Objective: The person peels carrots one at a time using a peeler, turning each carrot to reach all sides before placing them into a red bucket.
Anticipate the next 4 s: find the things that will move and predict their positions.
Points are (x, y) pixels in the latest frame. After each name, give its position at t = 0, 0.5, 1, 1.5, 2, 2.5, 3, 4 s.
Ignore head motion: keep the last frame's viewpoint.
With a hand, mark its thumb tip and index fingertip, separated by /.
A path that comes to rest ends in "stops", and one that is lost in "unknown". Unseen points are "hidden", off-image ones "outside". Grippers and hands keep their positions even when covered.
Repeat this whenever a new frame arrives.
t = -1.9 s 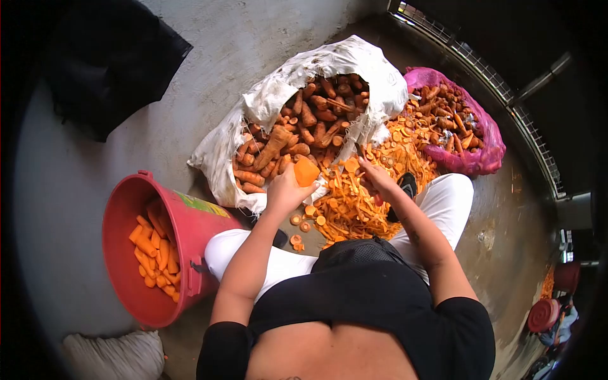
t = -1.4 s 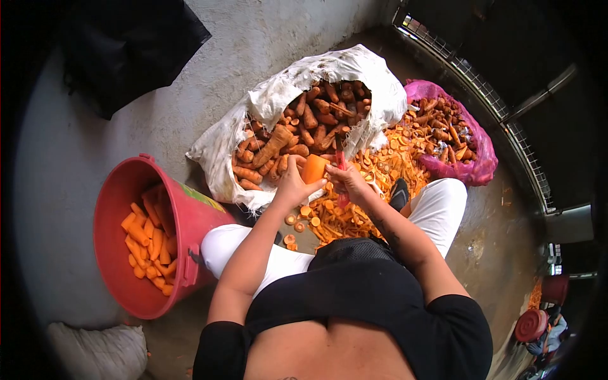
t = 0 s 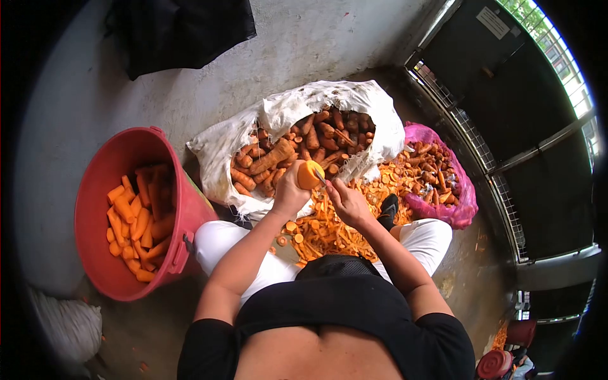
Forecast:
short peeled carrot: (309, 175) (301, 170) (324, 186) (295, 134) (168, 144) (156, 271) stops
red-handled knife: (325, 182) (358, 195) (326, 212) (296, 163) (152, 162) (211, 104) (357, 143) (308, 137)
left hand: (312, 181)/(308, 167) (304, 179)/(297, 159) (303, 203)/(302, 181) (300, 193)/(299, 187) (313, 178)/(311, 171) (299, 189)/(298, 189) (312, 203)/(314, 201) (308, 179)/(307, 174)
right hand: (328, 188)/(335, 191) (356, 193)/(354, 199) (313, 179)/(310, 183) (292, 126)/(285, 138) (131, 150)/(140, 156) (195, 99)/(194, 97) (356, 119)/(353, 119) (301, 143)/(315, 136)

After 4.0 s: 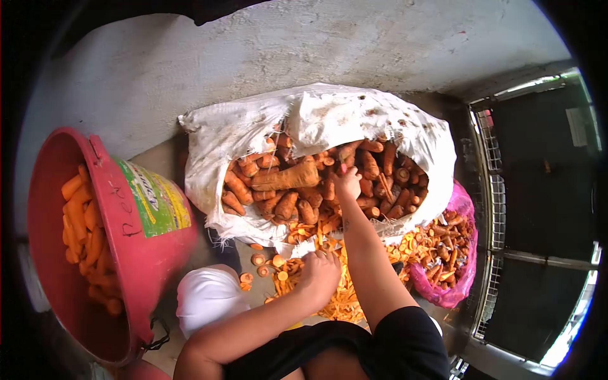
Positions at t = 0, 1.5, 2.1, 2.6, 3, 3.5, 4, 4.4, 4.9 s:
red-handled knife: (343, 169) (399, 293) (349, 314) (342, 299) (352, 301) (369, 310) (374, 329) (377, 321) (356, 316)
thick carrot: (347, 158) (335, 257) (331, 263) (326, 257) (340, 270) (347, 314) (349, 304) (344, 303) (339, 292)
left hand: (323, 271)/(324, 260) (349, 296)/(335, 267) (331, 290)/(316, 261) (317, 284)/(303, 256) (318, 286)/(321, 271) (351, 337)/(349, 322) (351, 321)/(342, 310) (329, 327)/(338, 304) (321, 315)/(332, 286)
right hand: (331, 174)/(353, 170) (383, 297)/(382, 282) (346, 333)/(352, 302) (340, 314)/(344, 293) (351, 315)/(351, 295) (378, 308)/(367, 308) (342, 334)/(361, 311) (367, 322)/(374, 305) (357, 324)/(353, 312)

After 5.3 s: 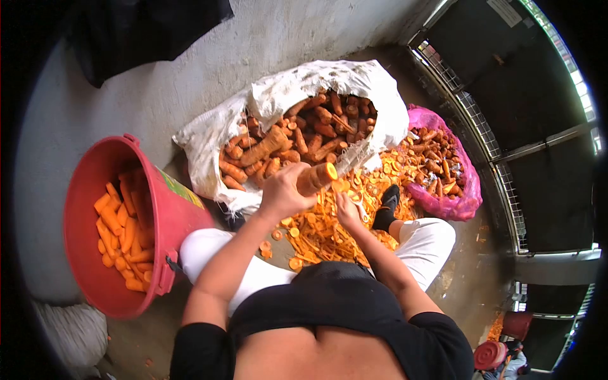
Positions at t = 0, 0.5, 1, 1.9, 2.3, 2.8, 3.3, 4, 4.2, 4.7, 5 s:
red-handled knife: (335, 193) (323, 188) (323, 179) (325, 200) (327, 192) (361, 197) (350, 199) (327, 193) (327, 189) (357, 196) (334, 203)
thick carrot: (315, 179) (303, 174) (306, 175) (311, 184) (310, 185) (307, 188) (307, 193) (310, 184) stops
left hand: (313, 193)/(308, 166) (305, 186)/(297, 163) (304, 190)/(299, 165) (316, 197)/(314, 174) (314, 198)/(311, 177) (314, 202)/(314, 180) (319, 193)/(316, 174) (312, 196)/(307, 174) (312, 197)/(306, 173) (315, 196)/(312, 174) (321, 193)/(317, 171)
right hand: (338, 200)/(339, 200) (327, 197)/(329, 189) (325, 187)/(332, 185) (336, 210)/(338, 202) (332, 200)/(336, 196) (363, 194)/(359, 195) (354, 204)/(347, 196) (332, 202)/(332, 197) (332, 200)/(332, 196) (356, 194)/(355, 195) (338, 213)/(341, 204)

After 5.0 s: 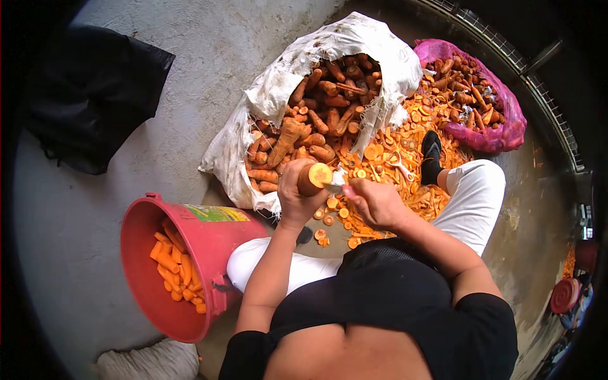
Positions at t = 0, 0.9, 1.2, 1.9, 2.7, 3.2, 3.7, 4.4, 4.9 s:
red-handled knife: (343, 189) (394, 147) (391, 156) (336, 186) (348, 176) (396, 155) (372, 172) (370, 168) (354, 175)
thick carrot: (314, 179) (326, 185) (319, 188) (320, 178) (327, 179) (331, 195) (326, 181) (336, 178) (331, 172)
left hand: (329, 181)/(312, 162) (334, 190)/(323, 171) (332, 186)/(319, 169) (329, 184)/(314, 165) (338, 194)/(330, 180) (343, 214)/(341, 192) (334, 191)/(326, 168) (352, 200)/(340, 163) (342, 183)/(326, 166)
right hand: (349, 198)/(352, 187) (394, 147)/(396, 150) (389, 155)/(391, 158) (342, 195)/(352, 187) (348, 182)/(354, 178) (390, 153)/(392, 158) (361, 175)/(366, 168) (344, 184)/(341, 157) (356, 186)/(358, 184)

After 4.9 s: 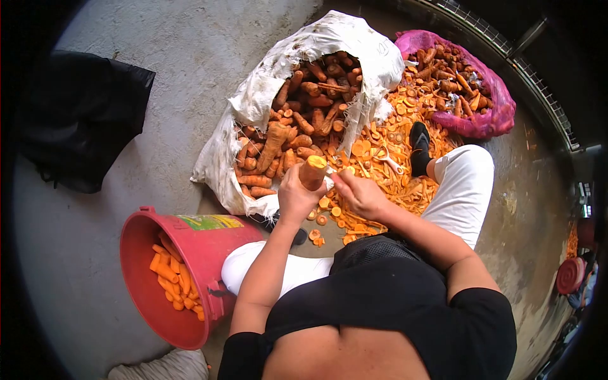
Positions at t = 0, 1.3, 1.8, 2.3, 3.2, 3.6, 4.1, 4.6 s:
red-handled knife: (332, 173) (372, 170) (376, 160) (381, 174) stops
thick carrot: (313, 172) (304, 172) (315, 161) (309, 168) (310, 193) (311, 198) (317, 206) (314, 190)
metal Y-shaped peeler: (389, 161) (389, 161) (389, 161) (396, 136) (318, 192) (321, 194) (326, 175) (352, 153)
left hand: (325, 182)/(307, 166) (298, 159)/(308, 161) (296, 141)/(322, 149) (294, 149)/(312, 156) (295, 170)/(316, 175) (299, 171)/(318, 182) (308, 180)/(326, 186) (301, 169)/(320, 171)
right hand: (336, 184)/(340, 182) (369, 178)/(376, 174) (385, 162)/(392, 159) (390, 134)/(393, 138) (305, 175)/(322, 182) (305, 181)/(329, 186) (317, 157)/(338, 168) (345, 133)/(355, 142)

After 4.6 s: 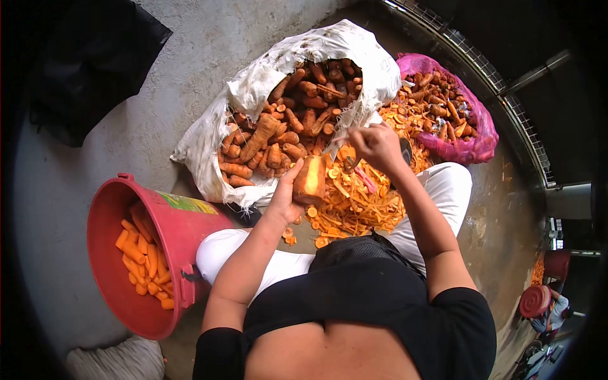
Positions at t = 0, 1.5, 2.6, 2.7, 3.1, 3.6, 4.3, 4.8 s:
thick carrot: (310, 180) (301, 177) (300, 179) (298, 178) (294, 178) (297, 184) stops
metal Y-shaped peeler: (350, 152) (322, 183) (321, 187) (319, 186) (318, 187) (361, 120) (315, 189) (349, 142)
left hand: (300, 158)/(318, 163) (290, 158)/(309, 161) (289, 162)/(307, 164) stops
right hand: (351, 131)/(356, 142) (315, 156)/(331, 166) (312, 158)/(330, 168) (310, 159)/(328, 168) (306, 158)/(323, 166) (363, 101)/(373, 112) (302, 159)/(319, 169) (348, 118)/(354, 133)

